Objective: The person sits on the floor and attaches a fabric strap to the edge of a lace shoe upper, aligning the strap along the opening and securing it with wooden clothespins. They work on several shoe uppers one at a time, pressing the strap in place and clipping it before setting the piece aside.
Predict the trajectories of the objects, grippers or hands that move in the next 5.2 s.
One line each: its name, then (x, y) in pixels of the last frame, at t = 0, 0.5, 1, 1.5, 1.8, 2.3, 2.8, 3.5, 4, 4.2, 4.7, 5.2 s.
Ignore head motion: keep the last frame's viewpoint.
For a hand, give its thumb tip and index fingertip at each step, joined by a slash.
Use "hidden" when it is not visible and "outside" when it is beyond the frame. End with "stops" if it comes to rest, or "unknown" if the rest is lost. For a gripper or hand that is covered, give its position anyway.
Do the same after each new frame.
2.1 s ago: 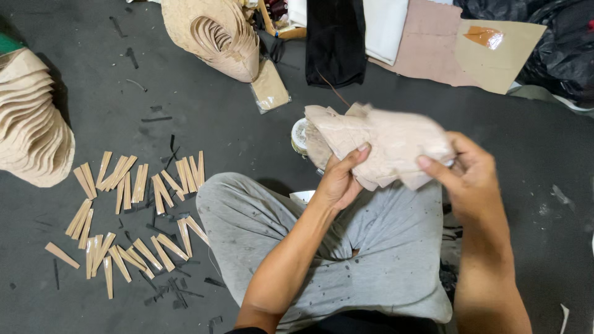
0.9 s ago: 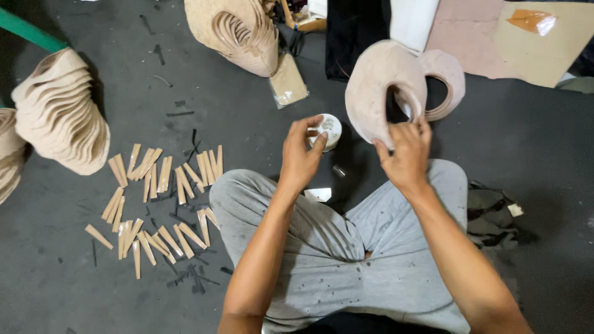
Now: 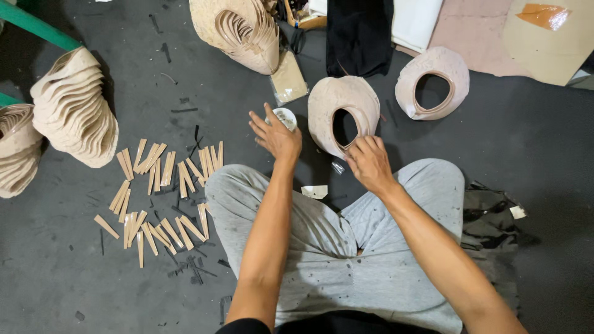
single lace shoe upper: hidden (359, 119) (351, 121) (397, 90) (421, 118) (281, 199) (267, 210) (274, 210) (270, 210) (278, 209) (322, 188) (324, 190)
tan fabric strap: (202, 220) (202, 220) (202, 220) (202, 220) (202, 220) (202, 220) (206, 216) (168, 226) (247, 212) (261, 229) (406, 163) (400, 188)
left hand: (297, 128)/(266, 103) (307, 179)/(307, 165) (348, 166)/(333, 141) (363, 161)/(359, 140) (322, 176)/(325, 151) (234, 214)/(230, 216) (237, 212)/(227, 211) (206, 220)/(202, 218) (249, 257)/(227, 247) (273, 260)/(267, 239) (329, 206)/(328, 186) (335, 206)/(327, 184)
right hand: (347, 159)/(349, 153) (375, 132)/(381, 128) (372, 153)/(374, 146) (416, 129)/(421, 127) (450, 163)/(444, 160) (316, 235)/(311, 227) (288, 256)/(292, 251) (305, 202)/(304, 200) (314, 193)/(300, 189) (309, 218)/(302, 211) (436, 163)/(422, 145) (395, 194)/(397, 171)

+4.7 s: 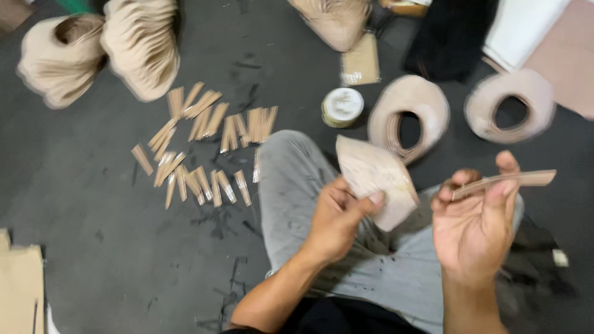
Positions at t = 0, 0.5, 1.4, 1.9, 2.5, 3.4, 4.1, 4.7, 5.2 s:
single lace shoe upper: (376, 181) (377, 184) (375, 192) (373, 190) (372, 190) (367, 189) (367, 187) (351, 179) (351, 178)
tan fabric strap: (504, 182) (513, 206) (496, 196) (487, 198) (482, 198) (480, 200) (479, 202) (463, 178) (474, 176)
left hand: (379, 201)/(382, 181) (384, 202)/(381, 179) (386, 209)/(382, 187) (387, 210)/(381, 189) (387, 211)/(382, 190) (396, 212)/(384, 193) (393, 217)/(384, 197) (381, 207)/(373, 191) (383, 217)/(381, 203)
right hand: (509, 189)/(499, 167) (457, 208)/(466, 186) (447, 197)/(457, 185) (434, 201)/(444, 187) (430, 203)/(440, 188) (423, 204)/(432, 192) (422, 207)/(426, 195) (415, 216)/(421, 207) (410, 215)/(421, 204)

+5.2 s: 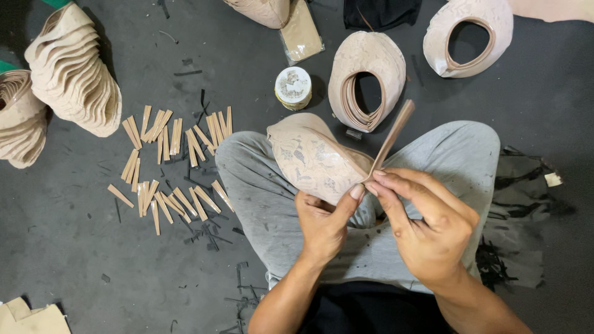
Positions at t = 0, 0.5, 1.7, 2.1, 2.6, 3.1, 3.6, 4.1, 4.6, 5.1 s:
single lace shoe upper: (316, 160) (316, 155) (467, 122) (461, 140) (353, 252) (389, 280) (393, 282) stops
tan fabric strap: (392, 139) (382, 137) (362, 205) (383, 185) (363, 197) (368, 235) (370, 229) (369, 221) (375, 222) (376, 218)
left hand: (357, 190)/(352, 176) (349, 183)/(341, 164) (340, 189)/(347, 167) (349, 184)/(355, 167) (335, 203)/(343, 203) (343, 228)/(344, 213) (346, 227)/(348, 213) (351, 229)/(350, 217) (360, 228)/(358, 216) (366, 221)/(364, 202)
right hand: (376, 183)/(383, 170) (371, 192)/(394, 155) (442, 187)/(439, 159) (439, 193)/(437, 179) outside (386, 261)/(386, 241) (388, 247)/(387, 227) (385, 237)/(388, 217) (386, 237)/(389, 222) (377, 235)/(382, 217)

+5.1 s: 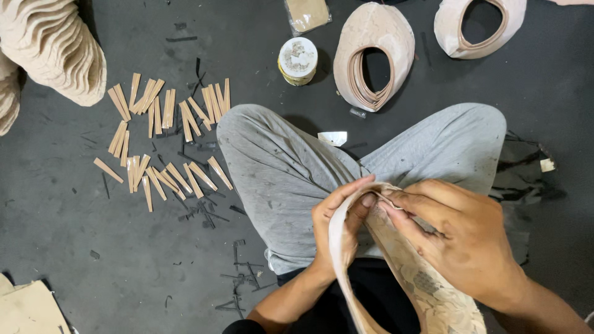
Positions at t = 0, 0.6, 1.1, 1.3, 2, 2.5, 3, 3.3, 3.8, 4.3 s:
single lace shoe upper: (401, 260) (400, 260) (402, 259) (402, 259) (406, 248) (415, 239) (402, 231) (369, 168) (444, 188) (491, 178)
tan fabric strap: (383, 197) (381, 202) (383, 195) (384, 192) hidden hidden hidden (378, 143) hidden hidden
left hand: (371, 200)/(370, 181) (370, 200)/(370, 182) (370, 201)/(370, 183) (372, 200)/(371, 183) (364, 199)/(362, 182) (361, 184)/(363, 173) (357, 177)/(366, 170) (356, 161)/(360, 165) (354, 157)/(364, 156) (374, 161)/(385, 164)
right hand: (386, 213)/(392, 195) (395, 221)/(400, 207) (398, 205)/(406, 196) (396, 198)/(404, 193) (395, 175)/(393, 165) (386, 181)/(379, 167) (396, 177)/(376, 162) (412, 139)/(402, 103) (488, 188)/(477, 172) (419, 155)/(416, 137)

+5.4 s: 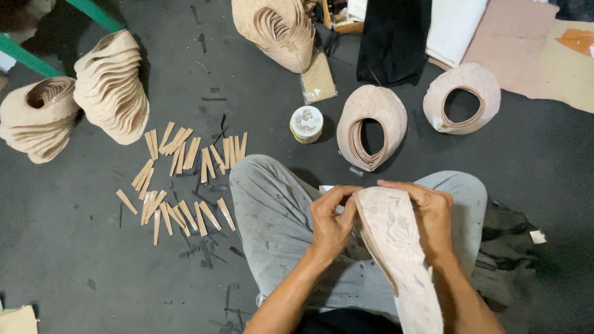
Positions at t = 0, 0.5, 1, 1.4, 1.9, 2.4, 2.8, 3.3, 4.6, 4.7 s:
single lace shoe upper: (397, 246) (365, 163) (386, 202) (398, 225) (390, 224) (370, 203) (379, 199) (391, 184) (393, 217) (414, 268)
tan fabric strap: hidden (401, 191) hidden hidden hidden (373, 179) (377, 179) (373, 172) hidden hidden
left hand: (355, 195)/(358, 189) (350, 202)/(356, 199) (379, 240)/(385, 226) (376, 243)/(374, 250) (372, 215)/(371, 224) (353, 179)/(362, 181) (349, 173)/(358, 166) (333, 201)/(355, 207) (341, 201)/(348, 203) (353, 212)/(358, 203)
right hand: (388, 203)/(382, 181) (417, 187)/(406, 171) (393, 234)/(388, 222) (405, 248)/(396, 231) (407, 232)/(398, 216) (416, 213)/(394, 197) (405, 209)/(389, 194) (399, 203)/(396, 185) (391, 205)/(391, 193) (387, 209)/(386, 195)

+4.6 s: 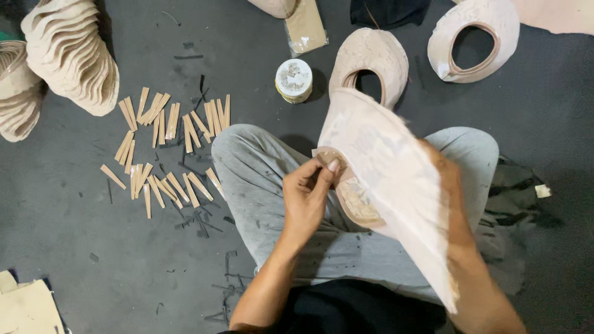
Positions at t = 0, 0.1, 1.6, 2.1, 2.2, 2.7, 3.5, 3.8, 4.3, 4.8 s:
single lace shoe upper: (390, 181) (409, 233) (366, 165) (371, 162) (380, 165) (390, 163) (394, 175) (379, 178) (391, 142) (504, 39)
left hand: (334, 167)/(341, 168) (347, 178)/(352, 167) (340, 145)/(346, 155) (355, 137)/(361, 149) (369, 145)/(370, 156) (372, 167)/(370, 171) (363, 175)/(365, 178) (373, 202)/(368, 197) (312, 148)/(315, 138) (299, 114)/(300, 109)
right hand: (387, 169)/(388, 155) (383, 173)/(382, 158) (393, 187)/(376, 180) (384, 205)/(373, 190) (383, 188)/(380, 178) (391, 185)/(385, 169) (391, 195)/(387, 181) (427, 194)/(454, 162) (415, 188)/(424, 168) (493, 98)/(503, 98)

